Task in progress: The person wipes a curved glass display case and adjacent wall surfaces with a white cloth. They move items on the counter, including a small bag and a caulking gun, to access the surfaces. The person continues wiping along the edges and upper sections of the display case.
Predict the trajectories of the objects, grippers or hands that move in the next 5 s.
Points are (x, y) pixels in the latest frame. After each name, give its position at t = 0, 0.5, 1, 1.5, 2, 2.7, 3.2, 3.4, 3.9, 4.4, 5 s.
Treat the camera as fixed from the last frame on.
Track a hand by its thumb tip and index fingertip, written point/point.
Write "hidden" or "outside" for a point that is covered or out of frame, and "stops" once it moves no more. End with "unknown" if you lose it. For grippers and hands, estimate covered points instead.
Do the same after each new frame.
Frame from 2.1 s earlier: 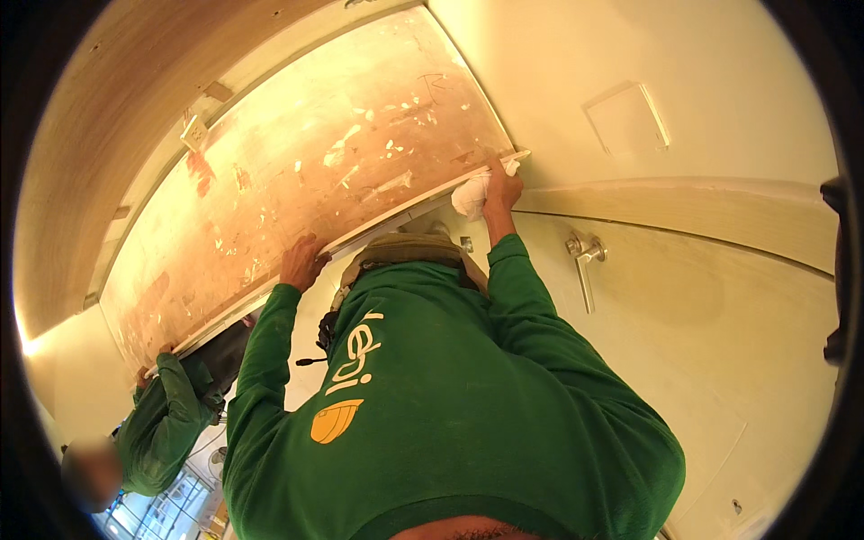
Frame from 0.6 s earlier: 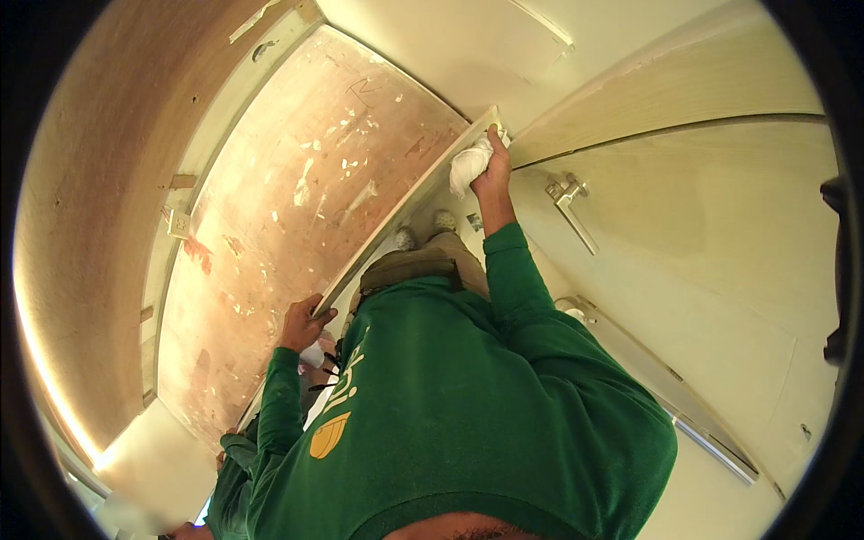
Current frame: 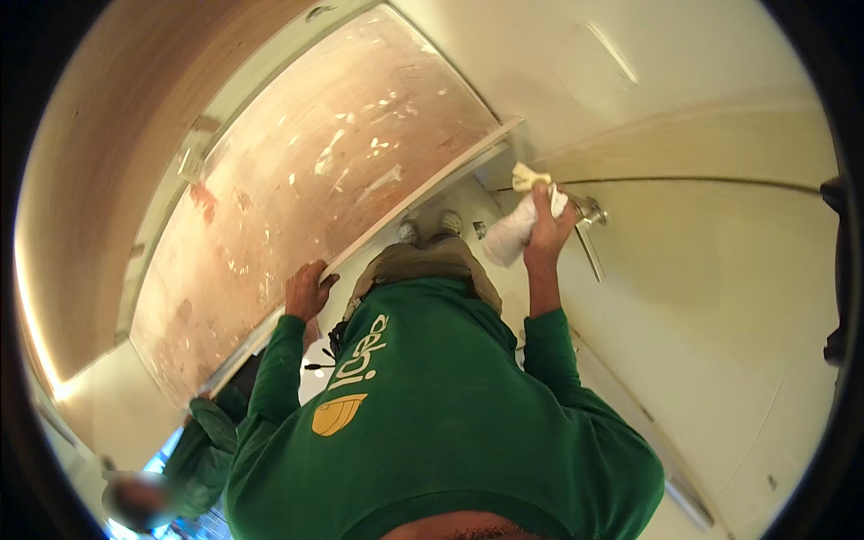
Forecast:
white cloth: (513, 232) (491, 237) (484, 195) (481, 235) (456, 246) (439, 212) (458, 200) (461, 199) (457, 206) (431, 232) (403, 261)
long cream trim strip: (337, 262) (338, 253) (320, 333) (346, 343) (362, 319) (366, 266) (351, 267) (349, 266) (354, 261) (347, 266) (347, 266)
left hand: (336, 278)/(324, 272) (326, 275)/(315, 274) (354, 319)/(345, 315) (378, 327)/(372, 325) (376, 310)/(368, 307) (384, 269)/(383, 268) (374, 287)/(372, 286) (377, 286)/(373, 286) (377, 288)/(372, 289) (388, 268)/(386, 268) (392, 262)/(394, 259)
right hand: (544, 186)/(539, 191) (469, 203)/(474, 195) (444, 223)/(435, 218) (465, 253)/(450, 249) (454, 246)/(447, 244) (439, 214)/(433, 210) (446, 202)/(439, 194) (446, 198)/(438, 189) (442, 201)/(439, 193) (415, 232)/(414, 226) (404, 270)/(396, 264)

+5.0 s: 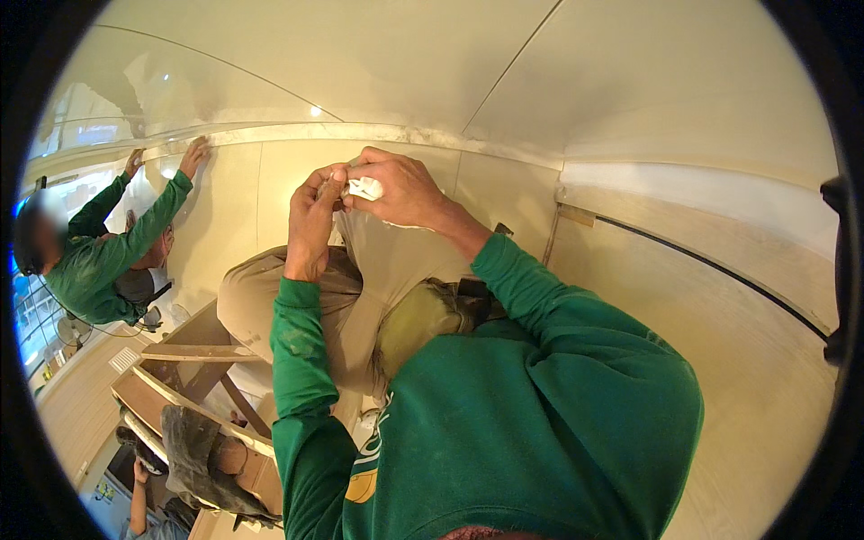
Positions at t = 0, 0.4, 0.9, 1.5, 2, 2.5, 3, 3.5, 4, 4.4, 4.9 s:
white cloth: (365, 189) (413, 230) (409, 227) (381, 233) (420, 213) (428, 211) (425, 209) (402, 228) (374, 209) (359, 169) (298, 149)
small yellowish tape scrap: hidden (360, 186) (358, 171) (342, 183) (322, 184) (325, 182) (328, 180) (331, 178) (345, 173) (317, 165) (280, 154)
left hand: (342, 171)/(351, 170) (364, 188)/(369, 174) (356, 178)/(348, 164) (322, 182)/(319, 157) (308, 186)/(321, 180) (305, 169)/(317, 168) (295, 168)/(325, 191) (315, 164)/(331, 155) (330, 163)/(351, 151) (335, 158)/(347, 147) (265, 147)/(285, 145)
right hand: (349, 205)/(348, 181) (373, 203)/(368, 180) (374, 198)/(365, 167) (347, 195)/(335, 167) (387, 169)/(387, 166) (394, 164)/(395, 160) (393, 159)/(394, 155) (359, 193)/(344, 162) (347, 187)/(350, 174) (341, 172)/(334, 155) (281, 168)/(270, 148)

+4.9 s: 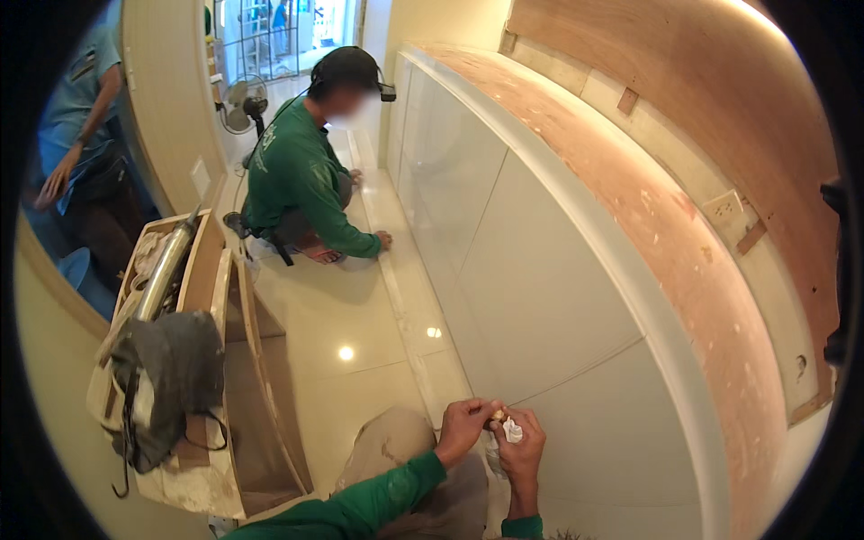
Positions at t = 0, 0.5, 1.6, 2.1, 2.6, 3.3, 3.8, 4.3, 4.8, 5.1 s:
white cloth: (512, 431) (509, 459) (617, 485) (636, 290) (473, 281) (387, 272) (387, 260) (419, 239) (425, 222) (429, 231)
cream electrical outlet plate: (724, 209) (724, 209) (724, 209) (724, 209) (724, 209) (711, 206) (713, 208) (709, 208) (703, 214) (703, 216)
left hand: (497, 402)/(500, 413) (499, 449)/(503, 458) (373, 424)/(377, 416) (590, 280)/(594, 322) (461, 250)/(447, 281) (369, 245)/(371, 275) (370, 232)/(369, 265) (411, 218)/(399, 249) (420, 205)/(412, 235) (422, 209)/(410, 234)
right hand: (492, 423)/(503, 411) (504, 462)/(508, 444) (657, 435)/(640, 435) (680, 232)/(646, 244) (699, 244)/(713, 268) (711, 209)/(708, 238) (715, 216)/(714, 233) (715, 226)/(711, 231) (707, 228)/(698, 231) (710, 228)/(699, 233)

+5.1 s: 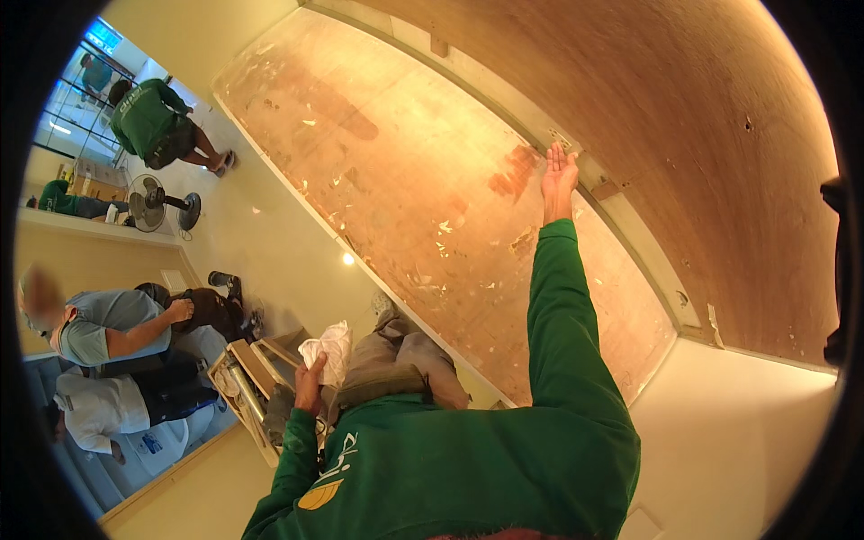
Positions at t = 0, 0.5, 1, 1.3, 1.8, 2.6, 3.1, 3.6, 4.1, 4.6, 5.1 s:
cream electrical outlet plate: (563, 143) (561, 161) (570, 177) (604, 199) (569, 164) (564, 164) (559, 148) (559, 138) (560, 140) (561, 174) (561, 174)
left hand: (320, 355)/(324, 353) (334, 351)/(339, 349) (330, 361)/(333, 360) (326, 367)/(329, 365) (335, 368)/(339, 365) (331, 371)/(335, 370) (324, 372)/(330, 371) (318, 366)/(324, 366) (323, 363)/(327, 361) (329, 359)/(335, 360) (317, 346)/(336, 345)
right hand: (574, 154)/(565, 151) (572, 163)/(571, 166) (582, 177)/(584, 189) (611, 194)/(619, 203) (589, 189)/(595, 192) (561, 157)/(572, 172) (566, 138)/(558, 148) (554, 137)/(551, 135) (557, 138)/(554, 143) (551, 199)/(550, 196) (326, 358)/(305, 334)

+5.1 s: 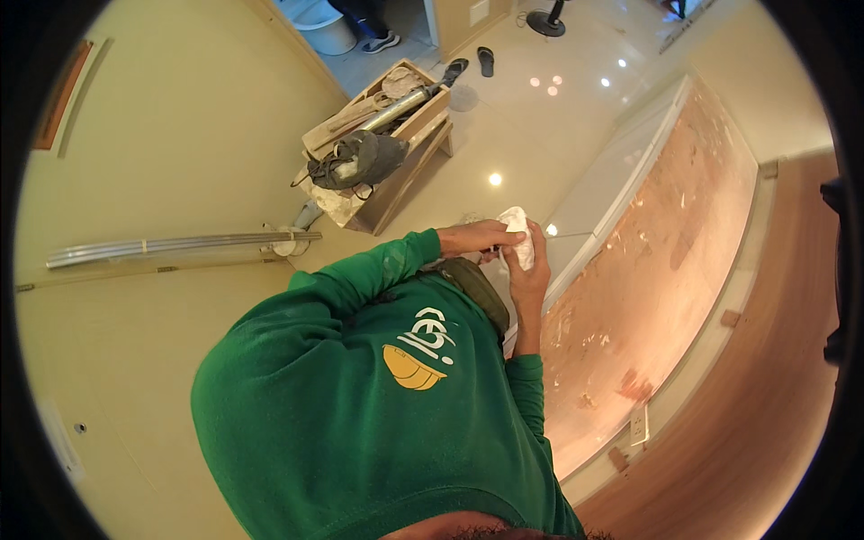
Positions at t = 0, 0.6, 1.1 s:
white cloth: (517, 235) (531, 207) (519, 121)
left hand: (519, 236)/(515, 252) (381, 105)/(373, 110) (413, 90)/(418, 95)
right hand: (508, 246)/(530, 222) (540, 198)/(548, 202) (518, 115)/(536, 118)

